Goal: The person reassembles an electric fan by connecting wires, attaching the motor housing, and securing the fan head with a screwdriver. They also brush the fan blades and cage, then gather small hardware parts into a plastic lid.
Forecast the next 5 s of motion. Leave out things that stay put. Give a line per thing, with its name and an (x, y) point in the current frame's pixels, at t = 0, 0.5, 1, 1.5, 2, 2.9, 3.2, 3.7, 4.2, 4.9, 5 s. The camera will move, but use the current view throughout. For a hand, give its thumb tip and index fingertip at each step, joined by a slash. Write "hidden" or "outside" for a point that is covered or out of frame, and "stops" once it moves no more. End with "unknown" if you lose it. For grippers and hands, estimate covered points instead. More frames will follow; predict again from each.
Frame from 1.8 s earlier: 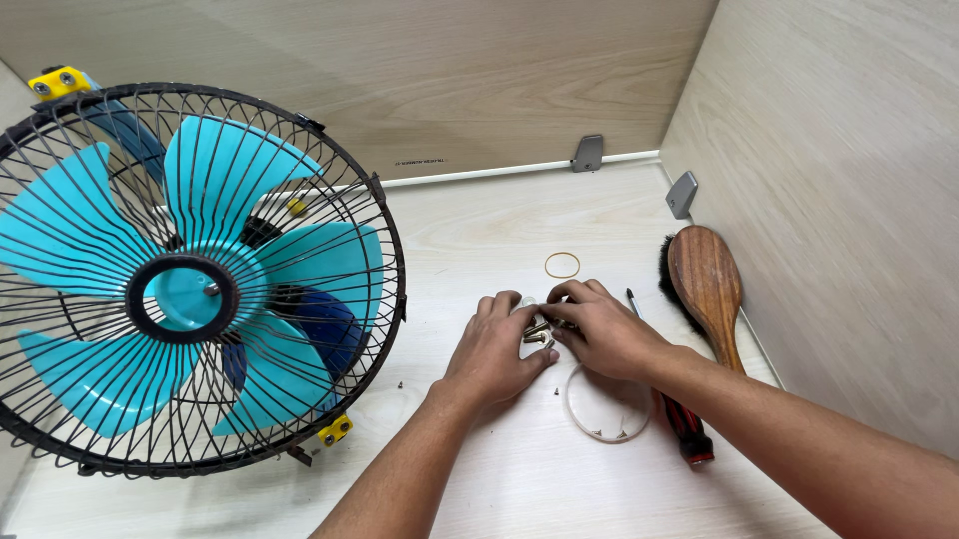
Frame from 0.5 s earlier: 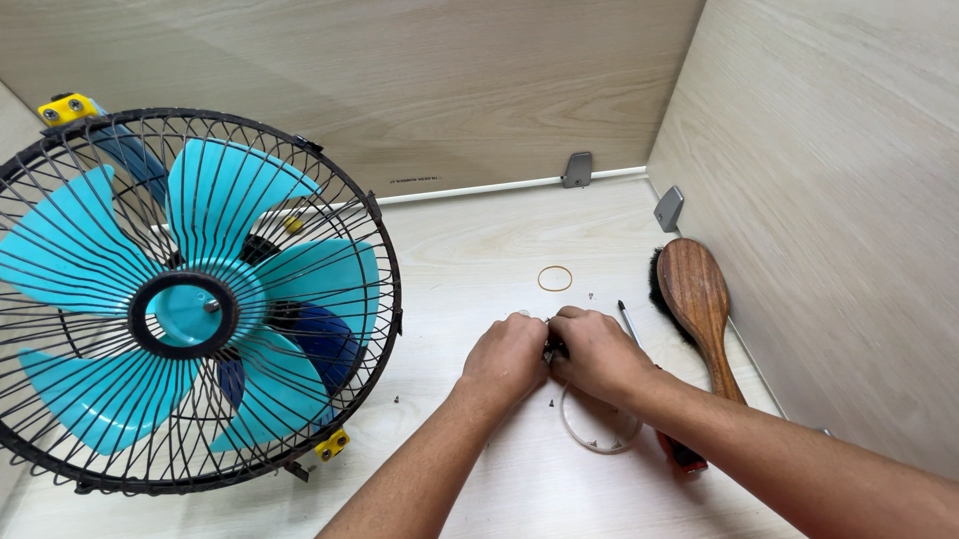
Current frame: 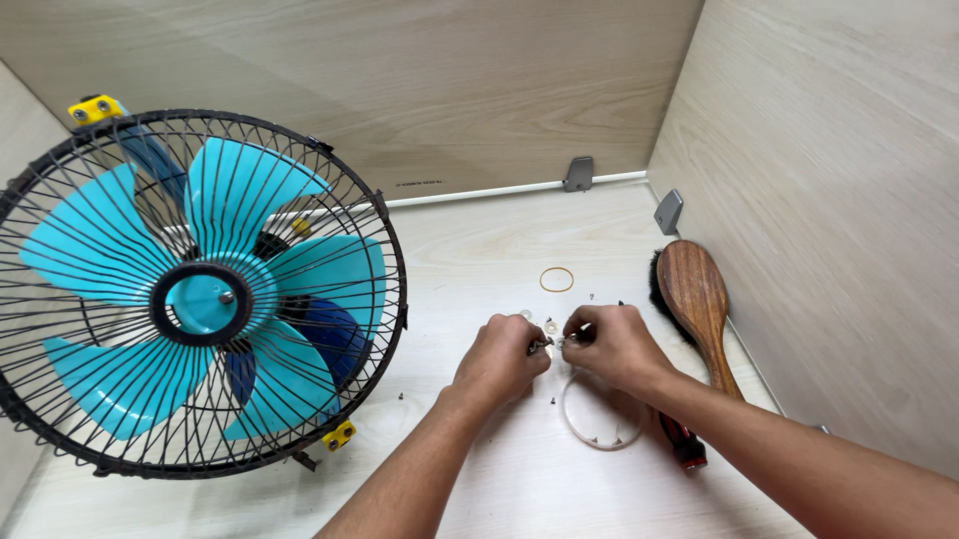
bunch of metal bolts: (553, 343) (602, 401) (595, 401) (584, 404) stops
bunch of metal washers and nuts: (548, 328) (548, 328) (548, 328) (548, 328) (550, 332) (552, 342) stops
left hand: (542, 362)/(540, 355) (591, 427)/(591, 413) (594, 420)/(587, 384) (546, 346)/(518, 322) (541, 347)/(533, 328) (550, 362)/(540, 351) (545, 360)/(540, 349) (543, 355)/(533, 351) (536, 349)/(536, 349) (538, 362)/(535, 364) (540, 361)/(534, 364)
right hand: (569, 353)/(573, 337) (621, 415)/(616, 400) (603, 421)/(593, 393) (566, 348)/(583, 305) (549, 343)/(551, 320) (549, 354)/(552, 345) (552, 350)/(550, 341) (555, 356)/(553, 344) (555, 363)/(558, 352) stops

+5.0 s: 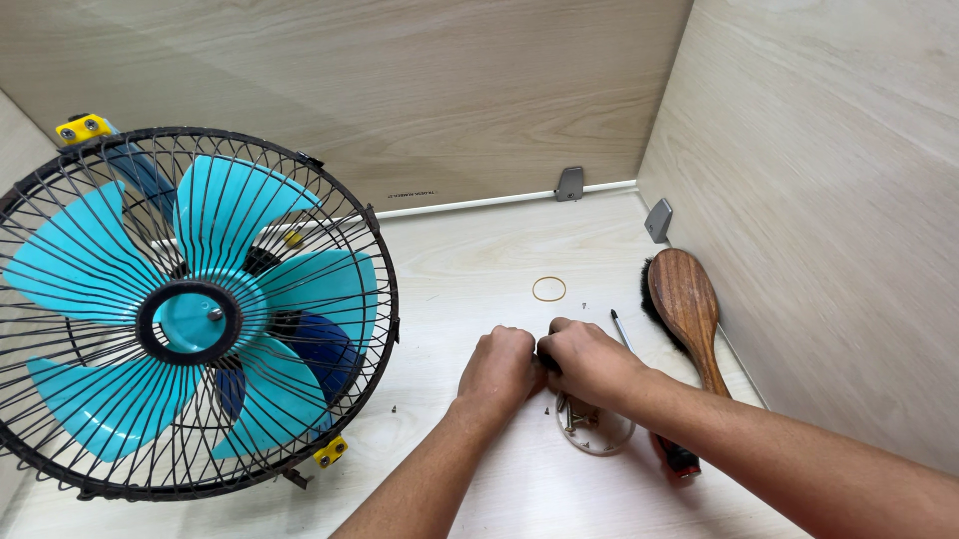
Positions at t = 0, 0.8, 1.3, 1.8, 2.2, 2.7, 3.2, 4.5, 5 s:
bunch of metal washers and nuts: (542, 361) (556, 350) (595, 401) (606, 419) stops
left hand: (532, 372)/(526, 375) (536, 366)/(532, 356) (585, 398)/(588, 388) (584, 398)/(592, 386) (552, 375)/(553, 357) (481, 372)/(465, 341) (472, 375)/(452, 343) (465, 382)/(452, 350) (457, 382)/(441, 363)
right hand: (552, 373)/(551, 363) (569, 359)/(565, 341) (612, 406)/(604, 391) (621, 401)/(609, 377) (600, 367)/(601, 350) (570, 325)/(601, 291) (548, 350)/(558, 306) (490, 391)/(512, 353) (471, 433)/(473, 386)

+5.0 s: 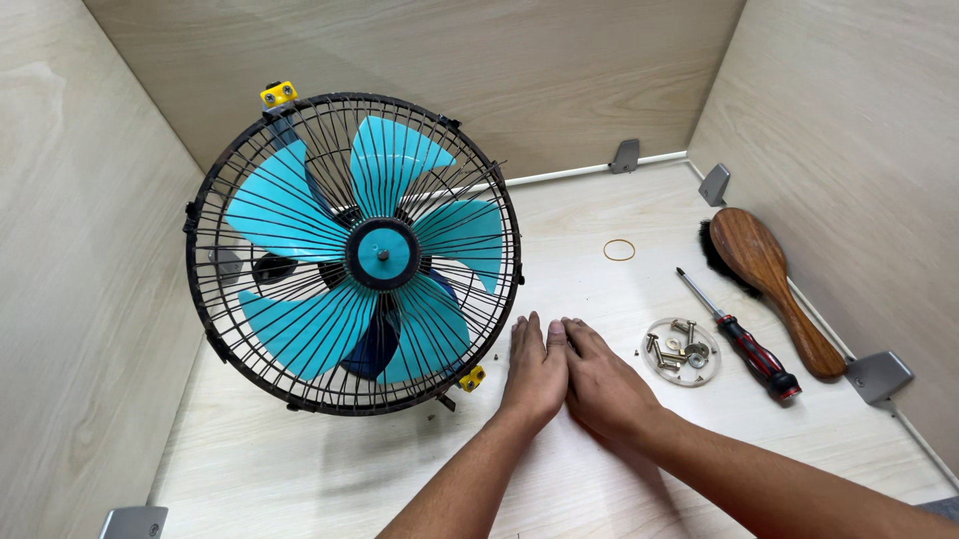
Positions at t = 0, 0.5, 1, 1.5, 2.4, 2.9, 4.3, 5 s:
white washer: hidden hidden hidden hidden (619, 380) (679, 342) (676, 352) (676, 352)
bunch of small screws: (648, 284) (648, 284) (648, 284) (648, 284) (648, 284) (648, 284) (591, 370) (591, 365)
left hand: (556, 325)/(529, 314) (556, 353)/(542, 334) (562, 360)/(547, 337) (570, 370)/(552, 344) (608, 402)/(591, 376) (622, 388)/(602, 367) (580, 371)/(576, 364) (579, 361)/(574, 357)
right hand: (567, 372)/(561, 333) (582, 382)/(572, 362) (621, 409)/(591, 369) (613, 393)/(610, 394) (658, 335)/(656, 327) (683, 341)/(673, 334) (619, 389)/(610, 381) (621, 388)/(616, 380)

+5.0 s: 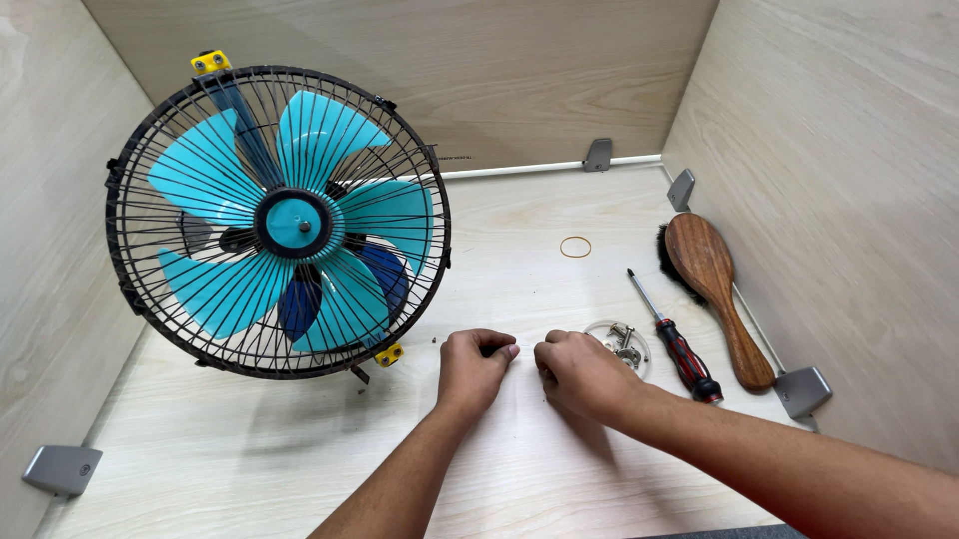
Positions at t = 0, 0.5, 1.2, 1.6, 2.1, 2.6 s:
bunch of small screws: (527, 355) (605, 332) hidden hidden hidden hidden
small dark screw: (435, 340) (435, 340) (435, 340) (443, 353) (543, 334) (622, 332)
small dark screw: (360, 391) (360, 391) (360, 391) (425, 372) (507, 349) (590, 326)
left hand: (514, 350)/(513, 346) (598, 329)/(592, 323) (437, 376)/(434, 376) (358, 412)/(357, 407) (475, 366)/(468, 370) (591, 335)/(581, 320)
right hand: (551, 380)/(549, 372) (622, 344)/(616, 329) (457, 358)/(456, 336) (441, 354)/(447, 350) (544, 337)/(554, 337) (622, 335)/(628, 330)

